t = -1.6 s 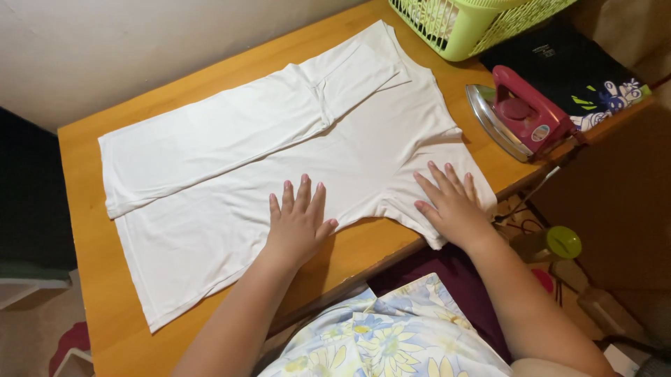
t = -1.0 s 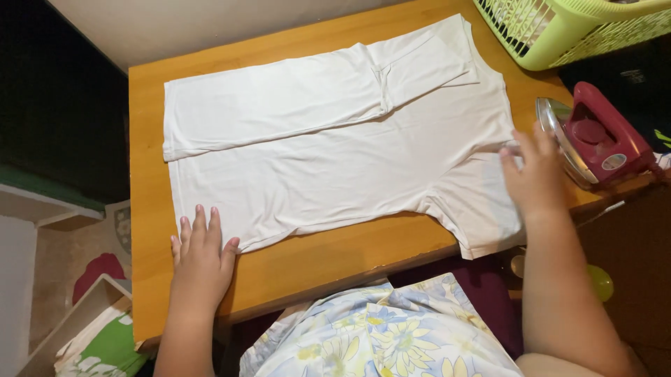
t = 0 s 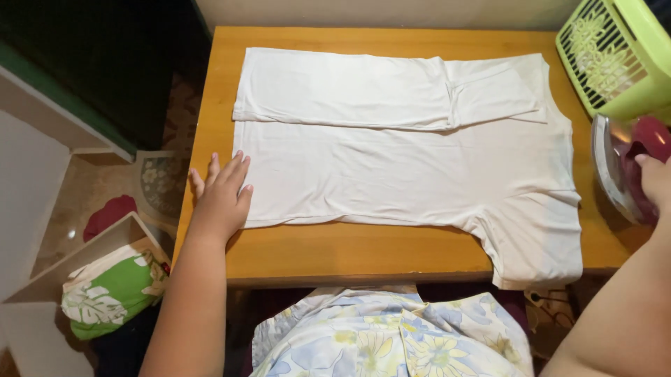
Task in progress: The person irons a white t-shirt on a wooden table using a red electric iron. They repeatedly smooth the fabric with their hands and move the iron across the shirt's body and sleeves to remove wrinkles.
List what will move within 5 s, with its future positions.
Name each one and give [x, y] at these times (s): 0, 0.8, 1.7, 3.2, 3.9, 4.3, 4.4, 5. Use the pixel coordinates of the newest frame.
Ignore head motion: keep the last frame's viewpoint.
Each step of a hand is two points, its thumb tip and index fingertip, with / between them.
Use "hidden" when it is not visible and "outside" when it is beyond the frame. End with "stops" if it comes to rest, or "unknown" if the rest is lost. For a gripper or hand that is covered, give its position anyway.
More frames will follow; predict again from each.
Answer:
red electric iron: [627, 168] [294, 127] [400, 140] [533, 128] [437, 130] [501, 142] [496, 140] [422, 148]
left hand: [251, 188]/[251, 162] [249, 172]/[236, 137] [245, 164]/[238, 141] [275, 92]/[271, 79] [268, 101]/[249, 80] [264, 109]/[245, 88] [268, 108]/[251, 86] [287, 125]/[260, 86]
right hand: [638, 154]/[653, 128] [292, 119]/[288, 103] [371, 127]/[374, 121] [491, 125]/[512, 113] [415, 130]/[428, 117] [473, 145]/[485, 133] [467, 144]/[478, 132] [398, 157]/[412, 136]

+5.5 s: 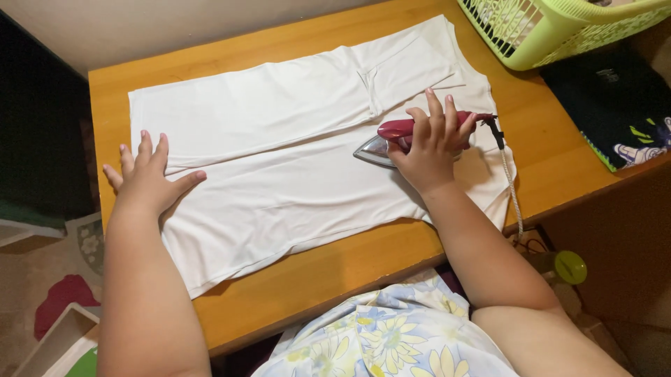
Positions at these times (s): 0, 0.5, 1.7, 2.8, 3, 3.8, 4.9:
red electric iron: [412, 140] [410, 141] [390, 137] [380, 148] [394, 140] [375, 142] [380, 142]
right hand: [389, 142]/[407, 110] [388, 137]/[405, 115] [370, 149]/[386, 118] [406, 142]/[397, 129] [416, 131]/[413, 117] [398, 132]/[391, 120] [403, 128]/[395, 123]

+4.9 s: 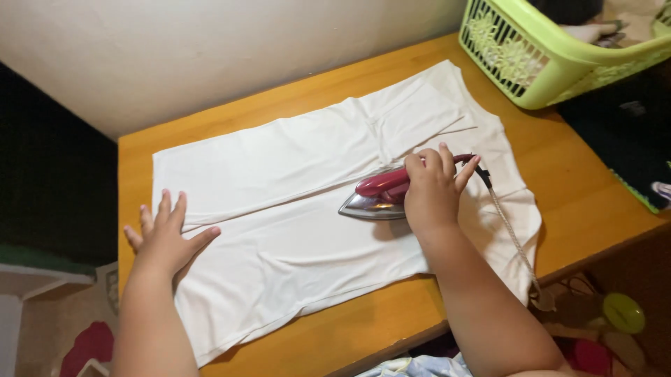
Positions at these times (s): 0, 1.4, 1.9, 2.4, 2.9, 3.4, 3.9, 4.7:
red electric iron: [395, 192] [412, 184] [329, 213] [415, 185] [316, 222] [415, 186] [325, 221] [379, 202]
right hand: [418, 177]/[410, 173] [441, 172]/[435, 162] [344, 196]/[334, 181] [446, 166]/[443, 163] [330, 209]/[318, 189] [441, 172]/[435, 164] [341, 208]/[324, 189] [397, 186]/[385, 176]

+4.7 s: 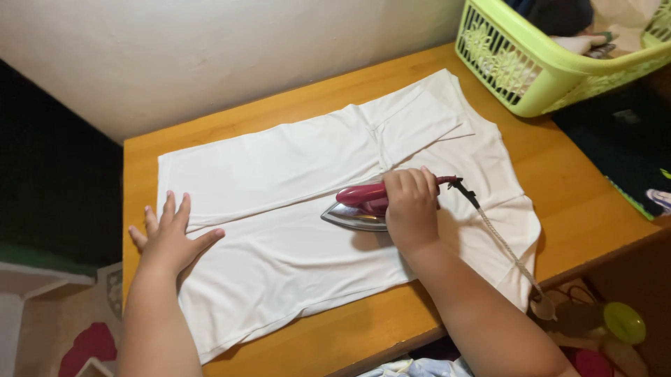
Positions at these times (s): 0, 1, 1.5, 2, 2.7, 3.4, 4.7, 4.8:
red electric iron: [376, 206] [373, 205] [358, 213] [380, 208] [378, 200] [318, 233] [355, 219] [385, 209]
right hand: [393, 191]/[382, 181] [361, 198]/[367, 179] [349, 191]/[363, 193] [375, 187]/[382, 187] [374, 180]/[385, 185] [311, 239]/[306, 202] [345, 200]/[360, 202] [379, 180]/[393, 193]

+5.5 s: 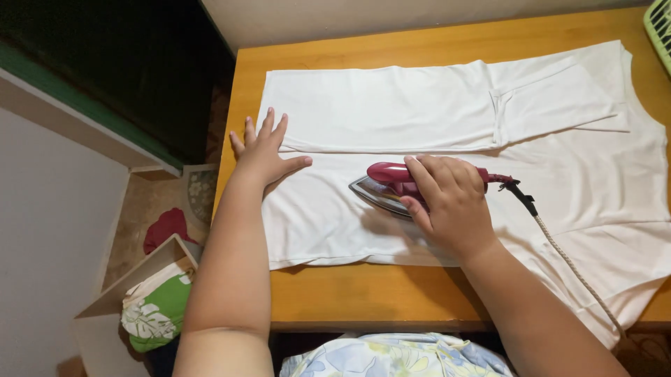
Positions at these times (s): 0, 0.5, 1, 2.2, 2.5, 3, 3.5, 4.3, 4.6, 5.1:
red electric iron: [413, 190] [524, 191] [509, 190] [539, 222] [539, 222] [539, 222] [539, 222] [413, 227] [438, 217] [412, 216]
left hand: [313, 159]/[284, 119] [305, 175]/[280, 131] [304, 171]/[276, 129] [315, 252]/[291, 215] [314, 257]/[291, 218] [310, 265]/[288, 226] [279, 259]/[267, 233] [283, 253]/[263, 218] [285, 252]/[257, 217] [290, 252]/[263, 216]
right hand: [402, 197]/[409, 157] [540, 155]/[535, 168] [517, 146]/[522, 167] [552, 293]/[554, 254] [599, 327]/[612, 297] [652, 312]/[658, 309] outside [388, 215]/[412, 201] [404, 207]/[432, 194] [374, 207]/[400, 194]

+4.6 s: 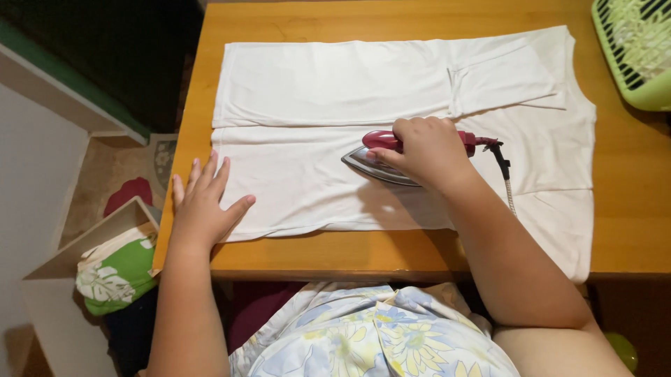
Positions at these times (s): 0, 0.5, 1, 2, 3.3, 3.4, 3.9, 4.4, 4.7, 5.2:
red electric iron: [404, 157] [380, 157] [369, 152] [329, 154] [318, 146] [335, 143] [471, 149] [563, 147] [527, 152] [374, 159]
right hand: [374, 153]/[401, 144] [345, 152]/[370, 143] [325, 147]/[356, 138] [288, 153]/[316, 140] [279, 134]/[309, 128] [295, 134]/[324, 127] [433, 127]/[454, 141] [540, 111]/[546, 135] [501, 120]/[517, 145] [341, 146]/[369, 150]

